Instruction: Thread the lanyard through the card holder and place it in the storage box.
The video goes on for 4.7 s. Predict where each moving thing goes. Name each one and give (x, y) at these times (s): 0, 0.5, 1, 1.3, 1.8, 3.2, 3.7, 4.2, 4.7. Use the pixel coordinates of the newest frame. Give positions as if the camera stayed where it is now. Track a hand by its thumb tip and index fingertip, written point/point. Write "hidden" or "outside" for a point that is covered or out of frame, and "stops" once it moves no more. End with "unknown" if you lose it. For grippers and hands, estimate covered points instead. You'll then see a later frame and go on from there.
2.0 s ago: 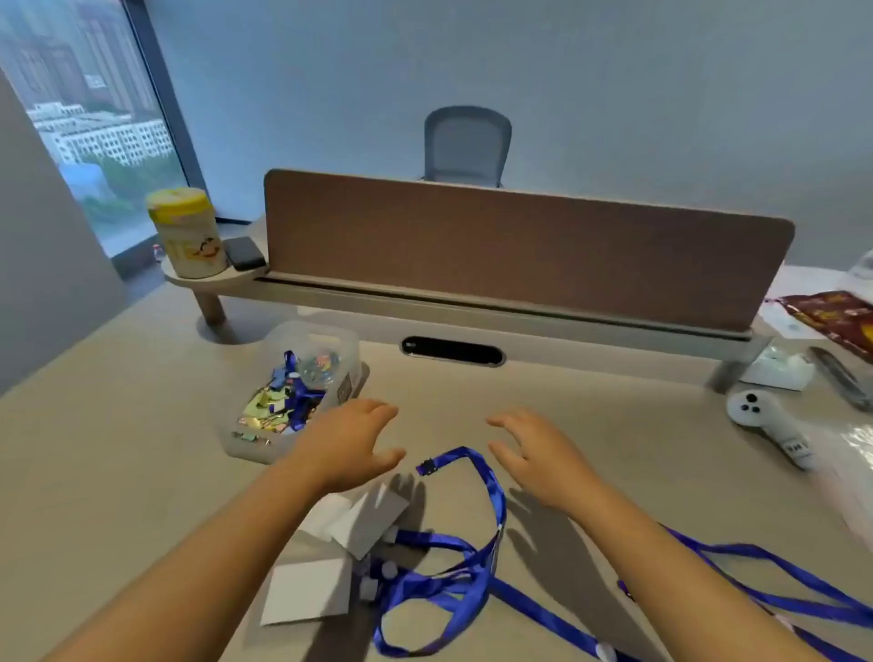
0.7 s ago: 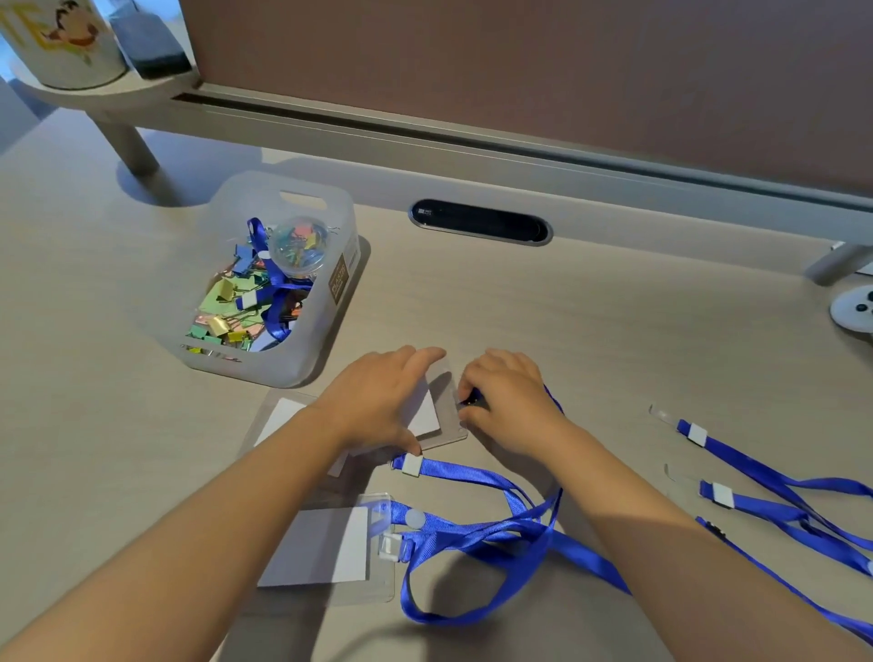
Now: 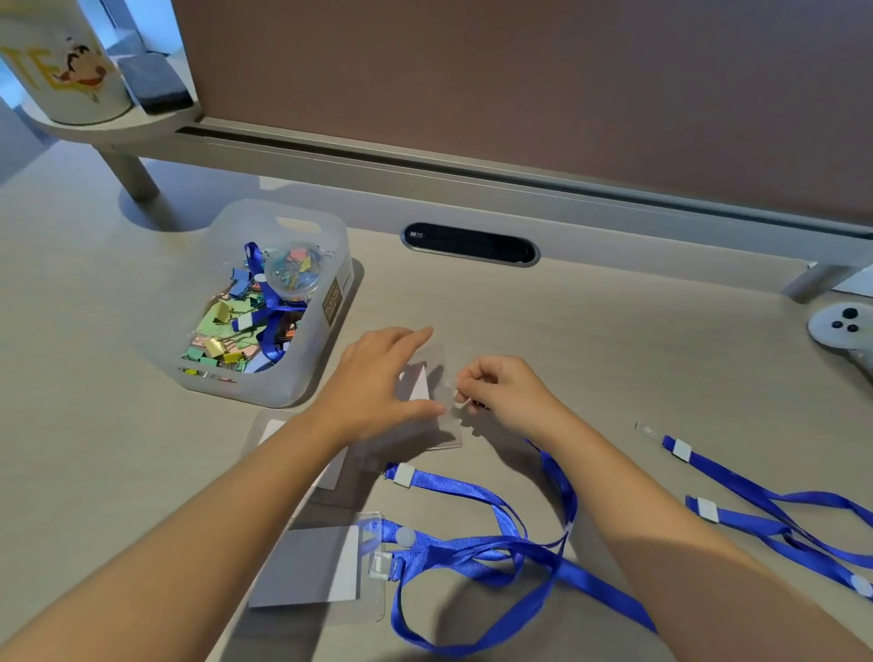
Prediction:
clear card holder with white card: (416, 393) (431, 383) (426, 403) (425, 375) (433, 338) (419, 164) (458, 345) (442, 384) (417, 348)
blue lanyard with black buckle: (567, 525) (568, 522) (555, 514) (547, 505) (530, 495) (501, 360) (521, 400) (514, 423) (489, 376)
left hand: (453, 404)/(434, 322) (458, 392)/(449, 364) (458, 356)/(456, 353) (459, 338)/(453, 340) (468, 338)/(466, 296) (422, 178)/(422, 176) (447, 347)/(453, 340) (438, 368)/(440, 358) (409, 329)/(415, 314)
right hand: (456, 381)/(452, 389) (459, 375)/(443, 385) (464, 354)/(449, 363) (464, 343)/(446, 346) (464, 319)/(454, 325) (464, 185)/(458, 194) (520, 358)/(507, 331) (504, 413)/(501, 407) (477, 359)/(494, 331)

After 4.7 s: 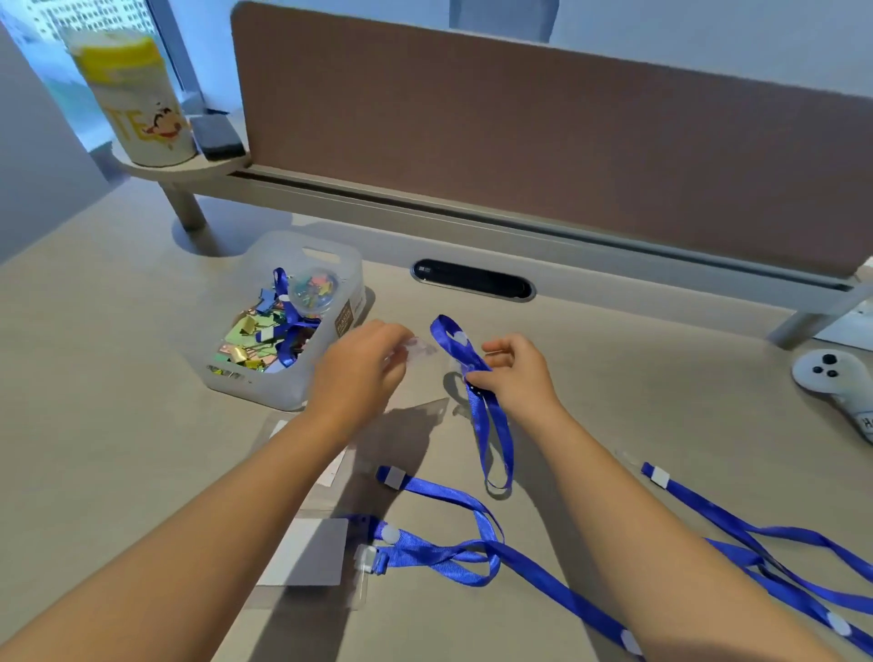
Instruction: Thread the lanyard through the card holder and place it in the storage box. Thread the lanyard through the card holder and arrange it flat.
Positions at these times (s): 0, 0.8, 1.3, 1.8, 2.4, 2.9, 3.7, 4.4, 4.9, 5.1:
clear card holder with white card: (406, 349) (159, 247) (330, 262) (597, 440) (605, 486) (571, 456) (464, 512) (427, 425) (414, 445) (445, 476)
blue lanyard with black buckle: (477, 392) (283, 314) (272, 307) stops
blue lanyard with black buckle: outside outside outside outside outside outside outside (541, 563) (516, 543) (529, 538)
left hand: (404, 339)/(411, 327) (154, 239)/(163, 232) (335, 260)/(344, 255) (586, 435)/(590, 432) (597, 476)/(606, 477) (559, 441)/(569, 438) (466, 482)/(478, 472) (417, 404)/(434, 377) (420, 442)/(433, 416) (447, 430)/(448, 407)
right hand: (465, 372)/(480, 348) (258, 276)/(262, 265) (408, 298)/(415, 290) (634, 484)/(633, 469) (633, 544)/(650, 558) (589, 459)/(585, 473) (495, 478)/(486, 502) (446, 422)/(437, 441) (434, 434)/(427, 451) (445, 426)/(439, 441)

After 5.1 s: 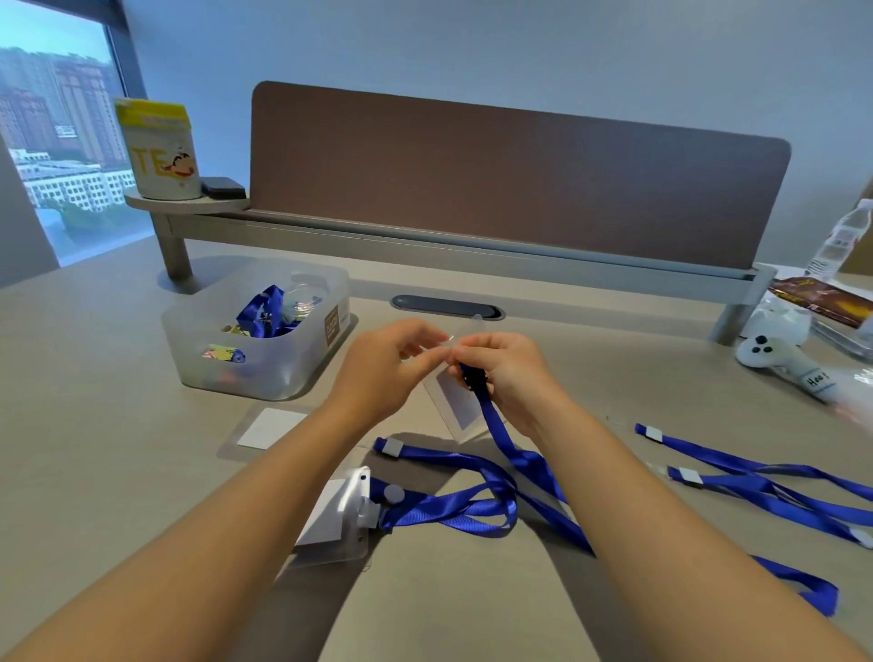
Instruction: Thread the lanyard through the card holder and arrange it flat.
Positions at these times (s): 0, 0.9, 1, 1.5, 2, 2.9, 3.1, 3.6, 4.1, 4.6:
clear card holder with white card: (453, 389) (466, 351) (458, 350) (428, 285) (385, 353) (403, 329) stops
blue lanyard with black buckle: (543, 475) (559, 452) (560, 451) (582, 443) (560, 411) (575, 344) (567, 332) (567, 339) (565, 330) (582, 344)
left hand: (451, 341)/(449, 329) (472, 319)/(470, 316) (474, 329)/(469, 309) (426, 272)/(433, 266) (440, 365)/(446, 352) (466, 374)/(434, 340) (466, 356)/(431, 343) (465, 357)/(431, 355) (455, 352)/(433, 337) (471, 347)/(449, 334)
right hand: (447, 348)/(444, 352) (468, 323)/(458, 324) (471, 314)/(461, 314) (484, 348)/(489, 343) (526, 367)/(525, 351) (534, 351)/(553, 343) (534, 355)/(557, 333) (587, 359)/(607, 359) (524, 356)/(526, 349) (573, 345)/(593, 350)

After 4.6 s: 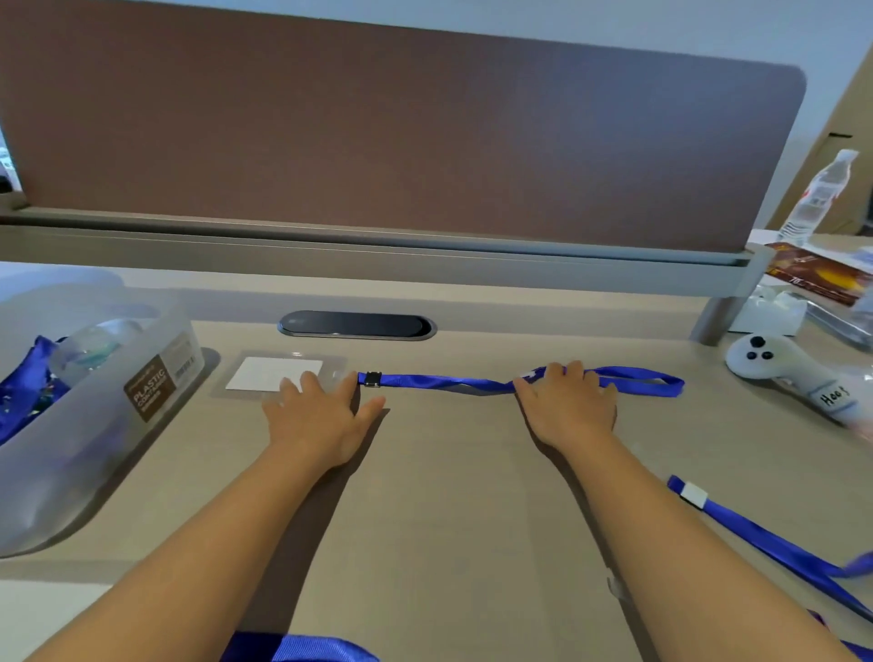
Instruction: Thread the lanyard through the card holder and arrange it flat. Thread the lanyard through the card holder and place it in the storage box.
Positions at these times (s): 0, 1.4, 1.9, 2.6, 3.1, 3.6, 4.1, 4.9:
clear card holder with white card: (38, 610) (69, 585) (120, 569) (228, 487) (227, 508) (242, 490) (232, 492) (252, 485)
blue lanyard with white clip: (314, 650) outside outside outside outside outside outside outside
left hand: (378, 393)/(353, 370) outside/(143, 576) (203, 661)/(199, 546) (145, 535)/(183, 498) (147, 464)/(172, 417) (218, 511)/(202, 442) (200, 512)/(203, 479) (208, 520)/(210, 421)
right hand: (521, 375)/(550, 375) (247, 620)/(258, 654) (202, 601)/(239, 552) (227, 533)/(236, 513) (234, 449)/(253, 421) (228, 478)/(229, 476) (213, 488)/(214, 468) (241, 461)/(202, 488)

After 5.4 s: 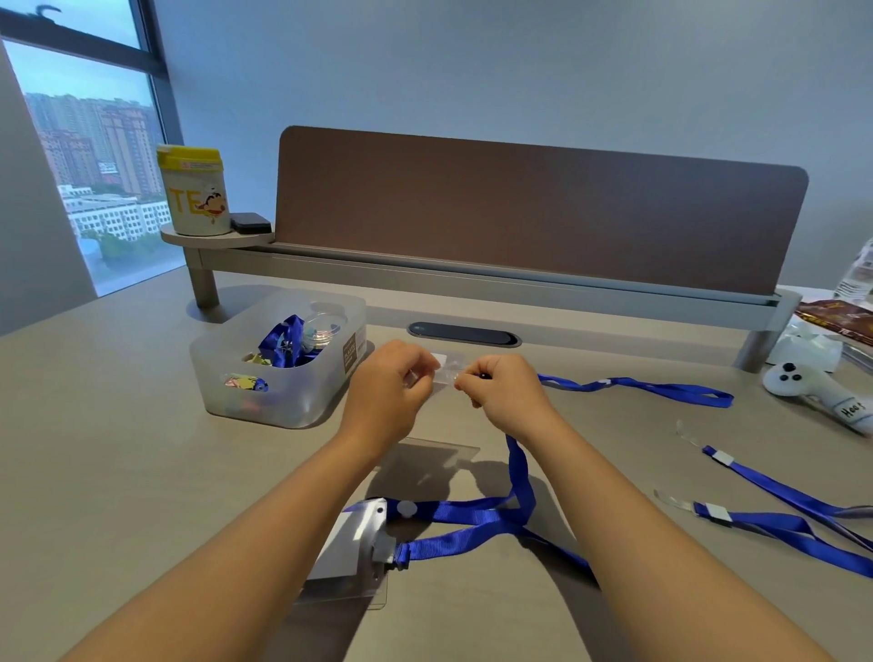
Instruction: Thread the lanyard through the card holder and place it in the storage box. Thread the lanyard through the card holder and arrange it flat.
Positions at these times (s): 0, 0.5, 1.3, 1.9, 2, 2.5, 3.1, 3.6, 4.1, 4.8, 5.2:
clear card holder with white card: (434, 371) (455, 354) (406, 419) (364, 381) (354, 367) (232, 289) (173, 284) (294, 344) (579, 426) (614, 418) (614, 428)
blue lanyard with white clip: (520, 485) (539, 466) (479, 521) (412, 447) (430, 419) (343, 290) (283, 344) stops
blue lanyard with white clip: (805, 541) (805, 541) (805, 541) (805, 541) (805, 541) (805, 541) (805, 541) (805, 541) (805, 541) outside outside
left hand: (426, 362)/(429, 360) (455, 355)/(453, 357) (400, 400)/(404, 394) (363, 374)/(363, 364) (349, 354)/(350, 343) (219, 238)/(226, 235) (163, 235)/(172, 232) (292, 285)/(296, 279) (584, 391)/(590, 391) (611, 408)/(614, 407) (614, 405)/(610, 396)
right hand: (459, 373)/(454, 392) (512, 333)/(505, 337) (415, 504)/(427, 452) (437, 429)/(430, 406) (425, 396)/(419, 375) (337, 274)/(339, 261) (310, 303)/(304, 294) (397, 323)/(397, 316) (676, 469)/(668, 450) (669, 455)/(652, 447) (644, 431)/(650, 443)

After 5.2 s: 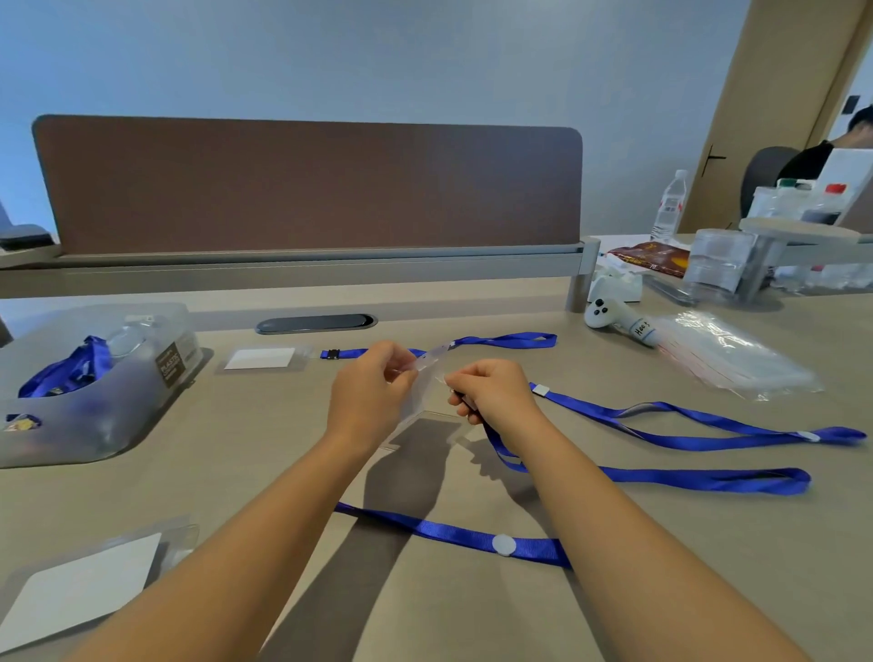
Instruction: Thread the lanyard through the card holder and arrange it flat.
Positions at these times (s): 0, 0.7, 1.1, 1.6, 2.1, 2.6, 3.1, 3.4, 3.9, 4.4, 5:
clear card holder with white card: (417, 382) (402, 409) (396, 396) (384, 402) (383, 400) (370, 389) (300, 388) (225, 421) (244, 421) (224, 410) (234, 391)
blue lanyard with white clip: (621, 475) (603, 476) (590, 475) (564, 468) (558, 471) (557, 478) (453, 476) (506, 451) (482, 430) (460, 374) (452, 367)
left hand: (413, 361)/(412, 354) (401, 366)/(417, 336) (404, 355)/(406, 349) (394, 361)/(398, 358) (386, 357)/(390, 358) (369, 352)/(371, 343) (290, 402)/(311, 384) (299, 414)/(308, 392) (339, 433)/(296, 403) (317, 406)/(281, 386) (312, 409)/(295, 372)
right hand: (448, 379)/(448, 389) (416, 342)/(420, 371) (412, 372)/(398, 380) (398, 376)/(384, 381) (394, 373)/(379, 385) (376, 358)/(362, 366) (371, 407)/(361, 396) (393, 375)/(378, 369) (373, 425)/(402, 392) (387, 392)/(409, 370) (368, 377)/(382, 368)

